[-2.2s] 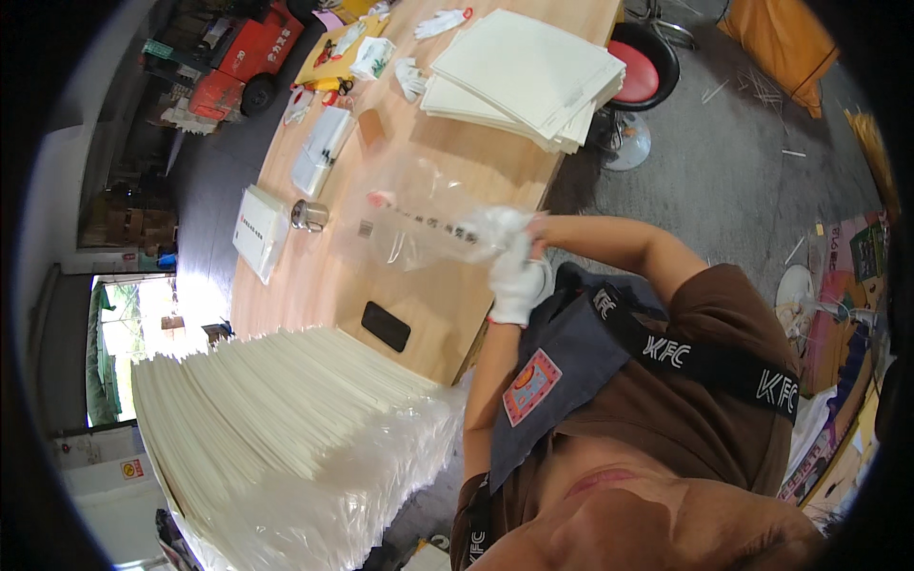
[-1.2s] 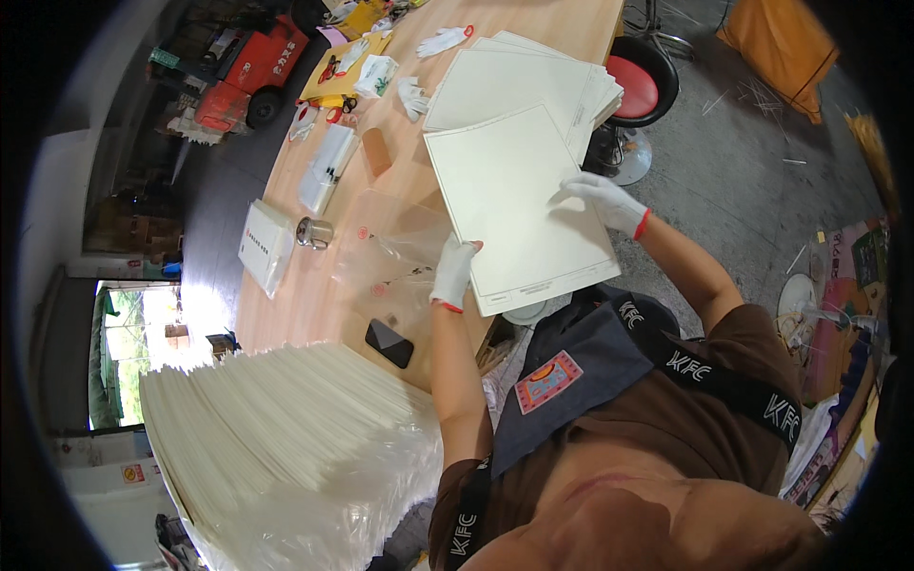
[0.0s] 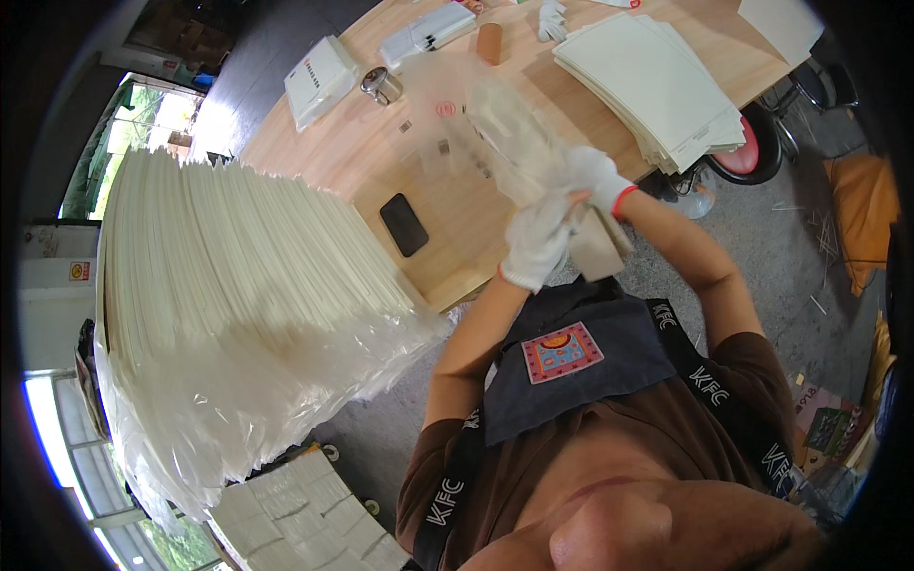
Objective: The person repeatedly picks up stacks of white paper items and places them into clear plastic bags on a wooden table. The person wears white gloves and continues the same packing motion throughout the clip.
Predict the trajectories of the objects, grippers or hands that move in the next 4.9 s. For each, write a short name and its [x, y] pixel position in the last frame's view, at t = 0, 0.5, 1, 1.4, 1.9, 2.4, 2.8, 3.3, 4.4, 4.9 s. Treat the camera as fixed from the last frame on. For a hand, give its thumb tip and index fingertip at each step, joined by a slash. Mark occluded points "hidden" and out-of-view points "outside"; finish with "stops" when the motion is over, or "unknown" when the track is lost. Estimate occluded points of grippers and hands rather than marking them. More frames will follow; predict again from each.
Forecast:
clear printed plastic bag: [486, 143] [506, 192] [521, 237] [511, 215] [467, 196] [64, 339] hidden hidden hidden hidden
white paper sheets: [543, 178] [512, 206] [515, 220] [501, 194] [451, 185] [55, 324] hidden hidden hidden hidden
clear printed plastic bag: [454, 157] [454, 157] [454, 157] [454, 157] [454, 157] [454, 157] [454, 157] [468, 146] [484, 145] [535, 184]
left hand: [570, 226]/[585, 208] [568, 270]/[572, 263] [514, 338]/[504, 340] [496, 350]/[490, 348] [476, 253]/[467, 264] [89, 492]/[88, 477] [338, 448]/[314, 460] [511, 203]/[504, 201] [500, 178]/[503, 177] [593, 218]/[610, 201]
right hand: [566, 185]/[566, 176] [599, 217]/[595, 194] [621, 299]/[627, 289] [636, 280]/[640, 281] [545, 237]/[520, 235] [92, 265]/[129, 271] [292, 172]/[327, 196] [563, 217]/[560, 232] [560, 196]/[567, 199] [543, 202]/[538, 183]

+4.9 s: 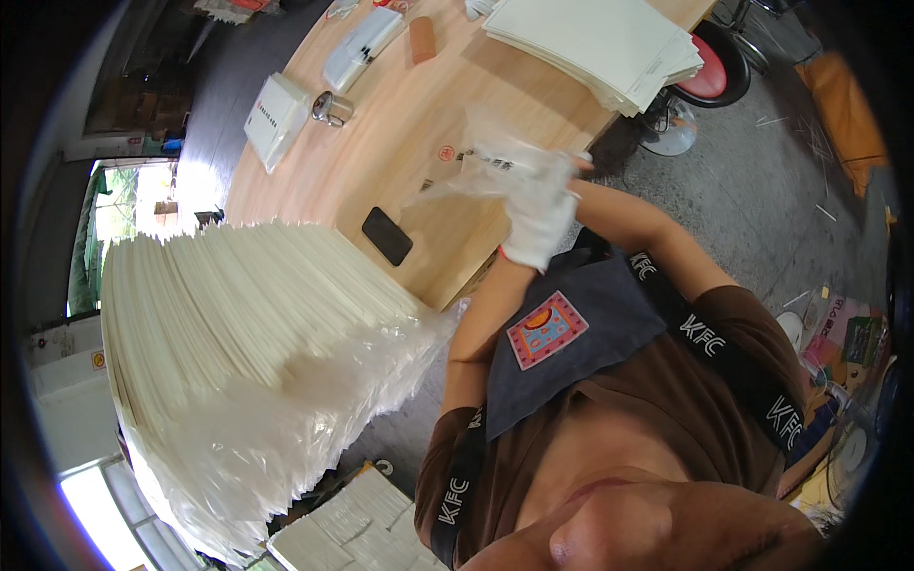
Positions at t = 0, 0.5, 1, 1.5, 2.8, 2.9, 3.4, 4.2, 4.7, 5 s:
clear printed plastic bag: [493, 164] [456, 131] [460, 145] [467, 150] [481, 174] [484, 174] [517, 211] [484, 174] [296, 178] [76, 393]
white paper sheets: [597, 40] [612, 29] [603, 104] [593, 119] [469, 186] [470, 183] [492, 202] [458, 160] [206, 230] [60, 390]
left hand: [562, 182]/[573, 161] [518, 163]/[517, 153] [552, 137]/[551, 129] [584, 188]/[563, 139] [558, 233]/[557, 221] [567, 245]/[567, 232] [516, 315]/[508, 324] [455, 228]/[462, 228] [217, 422]/[211, 424] [132, 565]/outside
right hand: [512, 178]/[503, 160] [626, 116]/[623, 98] [610, 158]/[614, 134] [598, 146]/[599, 145] [567, 206]/[564, 193] [573, 199]/[570, 184] [623, 260]/[635, 257] [579, 220]/[579, 234] [402, 178]/[391, 185] [88, 310]/[123, 296]

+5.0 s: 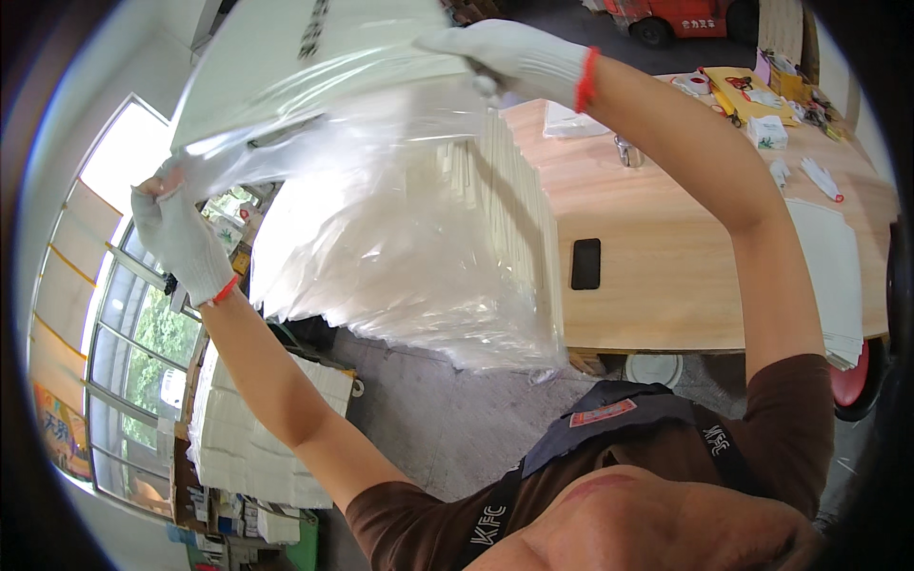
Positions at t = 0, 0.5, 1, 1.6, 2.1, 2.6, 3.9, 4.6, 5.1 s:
clear printed plastic bag: [314, 64] [333, 136] hidden hidden hidden hidden hidden hidden hidden
white paper sheets: [311, 43] [330, 126] hidden hidden hidden hidden hidden hidden hidden
folded bundle of plastic bags: [676, 131] [676, 131] [676, 131] [676, 131] [680, 132] [687, 150] [688, 257] [693, 266] [688, 256]
thin white tie strip: hidden hidden hidden hidden hidden hidden [712, 252] [799, 156] [781, 188]
left hand: [170, 178]/[173, 199] [248, 249]/[248, 231] [457, 320]/[450, 310] [659, 270]/[655, 259] [658, 271]/[651, 257] [656, 265]/[649, 254] [657, 270]/[643, 255] [657, 260]/[646, 237] [754, 234]/[748, 245]
right hand: [422, 47]/[456, 78] [414, 88]/[393, 68] [576, 226]/[565, 198] [707, 163]/[710, 152] [683, 152]/[667, 138] [704, 168]/[691, 164] [714, 215]/[708, 226] unknown

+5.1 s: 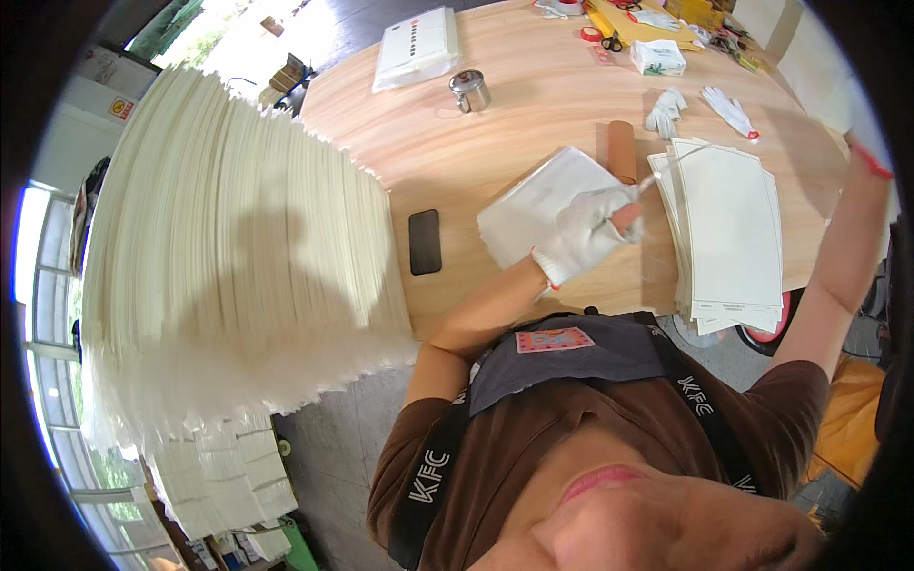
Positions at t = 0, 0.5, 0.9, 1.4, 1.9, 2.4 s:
thin white tie strip: [671, 166] [597, 278] [640, 298] [652, 357] [614, 399] [633, 381]
left hand: [624, 218]/[616, 227] [609, 284]/[607, 222] [603, 286]/[598, 299] [585, 363]/[607, 342] [626, 372]/[604, 381] [642, 352]/[638, 361]
right hand: [774, 146]/[758, 99] [623, 300]/[638, 297] [665, 329]/[660, 308] [655, 383]/[642, 390] [630, 417]/[631, 413] [650, 400]/[641, 397]

